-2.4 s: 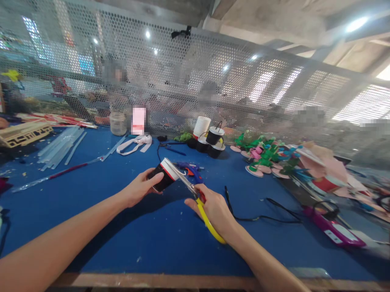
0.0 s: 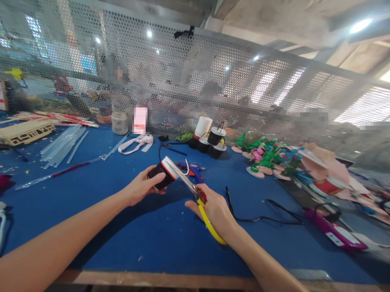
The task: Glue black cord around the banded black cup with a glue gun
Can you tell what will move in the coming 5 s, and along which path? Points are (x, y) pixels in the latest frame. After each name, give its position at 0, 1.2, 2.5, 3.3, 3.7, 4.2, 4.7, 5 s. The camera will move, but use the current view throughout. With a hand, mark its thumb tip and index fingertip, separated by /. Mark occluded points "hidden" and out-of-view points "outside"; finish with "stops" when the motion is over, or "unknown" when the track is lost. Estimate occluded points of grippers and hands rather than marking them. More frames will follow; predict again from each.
thin white paper rim strip: (186, 167) (184, 165) (181, 166) (182, 165) (180, 172) (182, 167) (179, 173) (179, 172)

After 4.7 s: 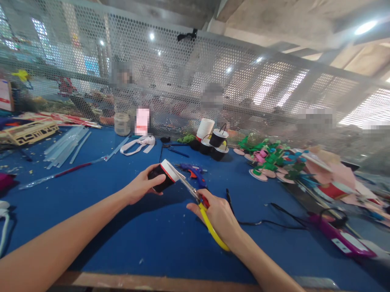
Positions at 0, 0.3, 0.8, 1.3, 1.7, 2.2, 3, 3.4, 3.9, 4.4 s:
scissors with red and yellow handles: (200, 201) (198, 200) (198, 201) (198, 202) (199, 202) (199, 203) (198, 203) (198, 203) (213, 182) (217, 184)
thin white paper rim strip: (182, 174) (181, 173) (183, 174) (180, 172) (181, 166) (178, 175) hidden hidden (177, 186) hidden
left hand: (166, 175)/(165, 166) (166, 174)/(167, 169) (170, 180)/(167, 168) (168, 176)/(169, 172) (171, 185)/(167, 168) (168, 181)/(169, 172) (172, 188)/(167, 170) (171, 188)/(166, 167) (161, 181)/(168, 170) (156, 183)/(172, 179)
right hand: (187, 203)/(194, 199) (186, 207)/(194, 196) (186, 204)/(194, 197) (186, 206)/(195, 197) (186, 205)/(194, 197) (186, 205)/(195, 200) (185, 207)/(194, 200) (185, 206)/(194, 201) (207, 188)/(211, 179) (220, 191)/(220, 183)

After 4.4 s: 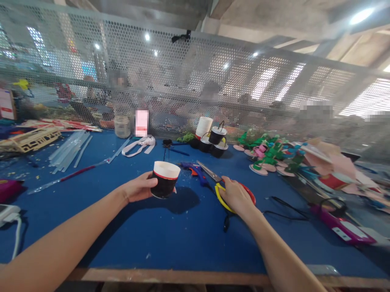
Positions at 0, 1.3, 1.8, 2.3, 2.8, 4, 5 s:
black paper cup with red and white band: (165, 180) (159, 170) (159, 170) (146, 155) (151, 161) (190, 167) (194, 164)
scissors with red and yellow handles: (218, 181) (219, 183) (224, 179) (194, 205) (210, 192) (224, 205) (224, 205)
thin black cord: (165, 153) (165, 153) (165, 153) (165, 153) (165, 153) (165, 167) (169, 162)
left hand: (158, 181)/(174, 178) (154, 166)/(163, 166) (156, 167)/(162, 165) (144, 152)/(149, 153) (151, 156)/(154, 156) (173, 184)/(172, 192) (159, 167)/(156, 165)
right hand: (221, 187)/(221, 179) (229, 177)/(228, 165) (226, 184)/(229, 175) (201, 215)/(195, 201) (217, 199)/(211, 190) (195, 166)/(196, 158) (204, 162)/(199, 158)

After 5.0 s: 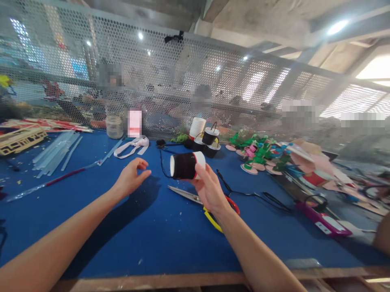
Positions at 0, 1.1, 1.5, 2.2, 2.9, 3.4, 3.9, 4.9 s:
black paper cup with red and white band: (187, 166) (165, 178) (156, 170) (166, 183) (160, 173) (159, 172) (162, 175) (163, 179)
thin black cord: (162, 164) (162, 164) (173, 165) (167, 158) (170, 163) (168, 161) (159, 160) (159, 160)
left hand: (152, 170)/(149, 168) (164, 173)/(166, 167) (154, 164)/(158, 164) (168, 186)/(162, 163) (161, 180)/(158, 179) (163, 180)/(161, 173) (161, 186)/(165, 179) (163, 187)/(166, 179)
right hand: (197, 164)/(191, 160) (171, 184)/(173, 181) (183, 173)/(187, 183) (165, 193)/(167, 175) (171, 186)/(174, 183) (180, 182)/(175, 184) (195, 171)/(195, 167) (189, 178)/(188, 180)

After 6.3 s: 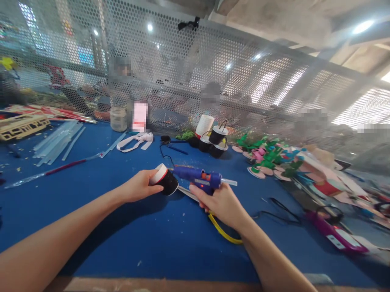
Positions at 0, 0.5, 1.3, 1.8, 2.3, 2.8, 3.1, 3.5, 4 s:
blue glue gun: (200, 178) (193, 191) (195, 187) (194, 190) (198, 183) (193, 191) (188, 196) (195, 187) (197, 183)
right hand: (191, 185)/(194, 192) (187, 195)/(187, 198) (188, 194)/(191, 200) (188, 195)/(192, 202) (190, 191)/(195, 200) (186, 198)/(186, 199) (183, 200)/(185, 204) (188, 194)/(191, 201) (189, 189)/(193, 198)

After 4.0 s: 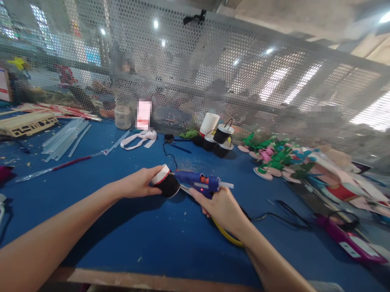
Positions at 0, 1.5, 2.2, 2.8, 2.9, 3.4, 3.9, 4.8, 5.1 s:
black paper cup with red and white band: (166, 182) (166, 180) (162, 166) (165, 172) (167, 176) (173, 187) (175, 189) stops
blue glue gun: (199, 182) (215, 149) (201, 164) stops
thin black cord: (169, 155) (169, 155) (169, 155) (178, 161) (181, 161) (181, 164) (178, 162) stops
left hand: (162, 192)/(168, 177) (162, 189)/(167, 178) (164, 172)/(164, 158) (166, 181)/(168, 169) (168, 186)/(171, 172) (171, 196)/(175, 185) (172, 199)/(177, 187) (172, 197)/(169, 190) (171, 199)/(169, 192)
right hand: (191, 187)/(195, 197) (212, 152)/(214, 160) (171, 188)/(177, 174) (190, 172)/(184, 177) (195, 168)/(189, 172) (196, 166)/(191, 172) (190, 169)/(186, 175) (192, 169)/(188, 176) (189, 170)/(187, 178)

